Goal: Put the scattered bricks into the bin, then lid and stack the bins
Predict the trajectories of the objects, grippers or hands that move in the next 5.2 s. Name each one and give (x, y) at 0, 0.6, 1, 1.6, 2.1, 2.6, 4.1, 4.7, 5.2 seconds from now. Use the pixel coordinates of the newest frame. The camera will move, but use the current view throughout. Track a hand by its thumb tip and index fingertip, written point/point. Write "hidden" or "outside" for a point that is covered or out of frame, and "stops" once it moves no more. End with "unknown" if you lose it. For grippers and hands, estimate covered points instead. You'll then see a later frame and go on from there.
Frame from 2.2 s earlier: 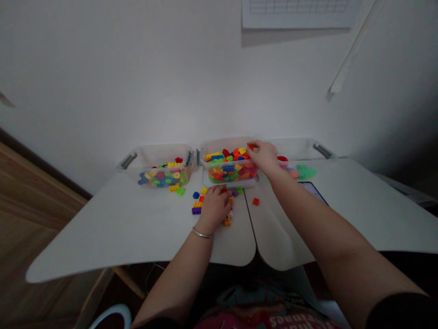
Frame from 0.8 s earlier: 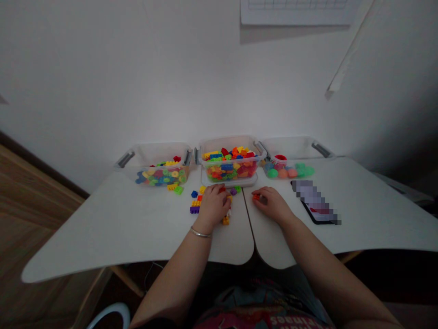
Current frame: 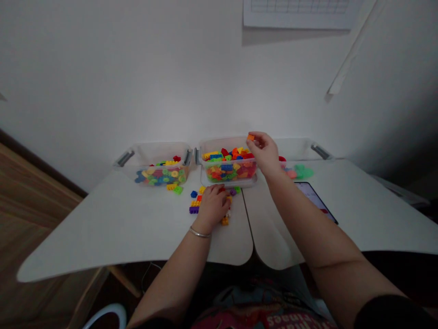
lime green brick: (238, 190) (238, 190) (240, 192) (243, 194) (242, 193) (255, 139) hidden hidden hidden
small purple brick: (233, 193) (233, 193) (233, 193) (233, 193) (233, 193) (233, 193) (237, 198) (255, 153) (240, 150)
right hand: (248, 140)/(247, 135) (244, 153)/(239, 149) (240, 198)/(231, 190) (241, 197)/(237, 192) (240, 194)/(238, 187) (251, 144)/(253, 134) (237, 200)/(234, 196) (250, 157)/(254, 150) (237, 151)/(238, 149)

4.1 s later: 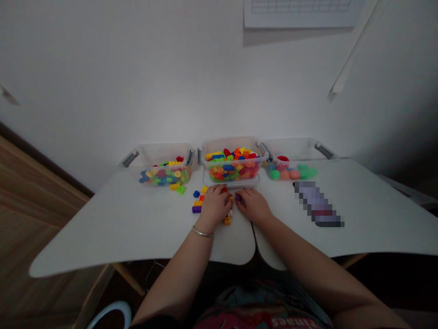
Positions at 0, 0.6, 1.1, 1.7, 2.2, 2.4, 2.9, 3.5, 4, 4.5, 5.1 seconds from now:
small purple brick: (237, 197) (254, 153) (240, 151) hidden hidden hidden hidden hidden hidden hidden hidden
small yellow brick: hidden hidden hidden hidden hidden (232, 201) (238, 198) (254, 141) hidden hidden hidden
small white brick: (231, 214) (231, 214) (231, 214) (231, 214) (231, 214) (231, 214) (231, 214) (231, 214) (231, 214) (233, 206) (235, 200)
left hand: (231, 199)/(231, 197) (230, 199)/(232, 196) (230, 199)/(231, 196) (224, 196)/(227, 185) (224, 194)/(226, 184) (225, 196)/(228, 187) (227, 197)/(230, 191) (226, 197)/(230, 192) (226, 198)/(231, 193) (223, 190)/(228, 186) (227, 193)/(231, 190)
right hand: (238, 199)/(235, 196) (250, 157)/(254, 150) (238, 151)/(239, 149) (229, 191)/(224, 186) (229, 205)/(225, 202) (230, 200)/(228, 199) (239, 202)/(233, 196) (251, 145)/(251, 139) (239, 153)/(239, 150) (231, 201)/(227, 192) (234, 204)/(229, 196)

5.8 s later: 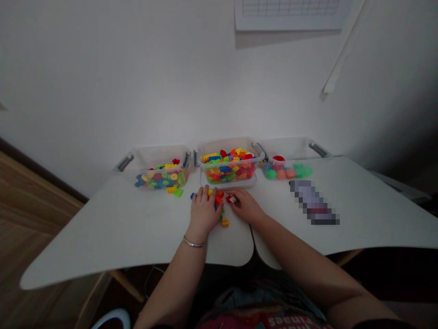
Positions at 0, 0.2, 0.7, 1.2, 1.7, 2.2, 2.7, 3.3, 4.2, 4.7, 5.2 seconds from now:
small white brick: (233, 199) (235, 195) (231, 196) (241, 163) (227, 158) (225, 160) (225, 160) hidden hidden hidden hidden
small red brick: (229, 198) (230, 196) (225, 197) (220, 196) (221, 196) (223, 196) (225, 196) (231, 156) hidden hidden hidden
small orange brick: hidden hidden hidden hidden hidden hidden hidden (220, 195) (220, 195) (220, 197) (229, 194)
left hand: (220, 202)/(216, 189) (220, 202)/(219, 190) (225, 203)/(227, 195) (220, 201)/(221, 194) (222, 201)/(222, 192) (218, 197)/(218, 190) (214, 198)/(218, 193) stops
right hand: (232, 202)/(225, 195) (234, 200)/(228, 193) (230, 201)/(225, 194) (238, 166)/(239, 159) (226, 157)/(225, 158) (223, 204)/(214, 194) (225, 201)/(220, 196) (227, 157)/(226, 155) (223, 182)/(216, 180) (225, 201)/(218, 197) (230, 197)/(226, 193)

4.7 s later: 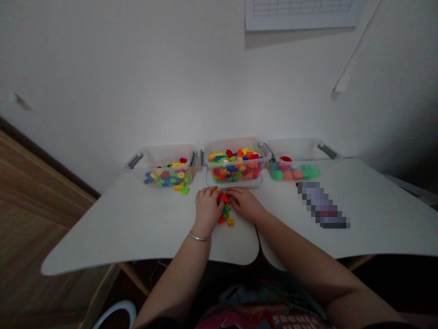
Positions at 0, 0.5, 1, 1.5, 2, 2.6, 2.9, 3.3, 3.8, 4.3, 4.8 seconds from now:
small orange brick: (227, 196) (235, 192) (243, 146) hidden hidden hidden hidden hidden hidden hidden hidden
bright orange brick: (225, 200) (225, 200) (225, 200) (225, 200) (226, 199) (234, 197) (239, 182) (236, 146) hidden hidden hidden
lime green brick: (227, 207) (227, 207) (227, 207) (227, 207) (227, 207) (227, 207) (227, 207) (227, 207) (227, 207) (227, 203) (231, 199)
right hand: (231, 200)/(224, 195) (236, 196)/(232, 192) (244, 150)/(244, 147) (236, 153)/(235, 150) (229, 203)/(221, 195) (234, 201)/(230, 193) (238, 187)/(240, 180) (235, 152)/(237, 148) (236, 152)/(233, 146) (228, 207)/(220, 201) (231, 203)/(226, 196)

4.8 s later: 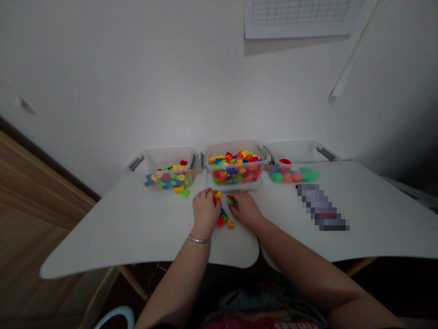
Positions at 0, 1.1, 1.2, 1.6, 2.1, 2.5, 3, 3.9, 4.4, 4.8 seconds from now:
lime green brick: (231, 201) (230, 157) (229, 157) hidden hidden hidden hidden hidden hidden hidden
long yellow brick: (218, 195) (223, 197) (223, 197) (223, 197) (227, 198) (229, 196) (249, 149) (242, 155) stops
long blue brick: (222, 211) (222, 211) (222, 211) (222, 211) (222, 211) (222, 211) (222, 211) (222, 211) (222, 210) (233, 201)
long red brick: (220, 221) (220, 221) (220, 221) (220, 221) (220, 221) (220, 221) (220, 221) (220, 221) (220, 220) (227, 206)
right hand: (231, 205)/(226, 198) (227, 157)/(228, 153) (225, 159)/(226, 156) (232, 157)/(227, 154) (231, 203)/(227, 194) (233, 200)/(230, 193) (251, 155)/(253, 149) (246, 166)/(241, 162) (222, 215)/(215, 210) (232, 203)/(227, 200)

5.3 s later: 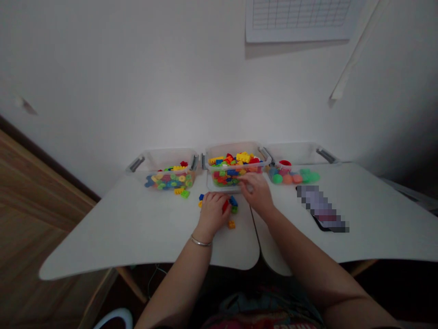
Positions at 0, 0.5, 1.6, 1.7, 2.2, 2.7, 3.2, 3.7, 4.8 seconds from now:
long blue brick: (233, 202) (233, 202) (233, 202) (233, 202) (233, 203) (236, 202) (244, 150) (231, 157) hidden
right hand: (242, 183)/(238, 179) (244, 158)/(246, 157) (256, 154)/(250, 147) (257, 162)/(250, 158) (233, 208)/(227, 199) (241, 204)/(234, 200) (248, 154)/(250, 151) (236, 156)/(232, 150) (245, 155)/(243, 154)

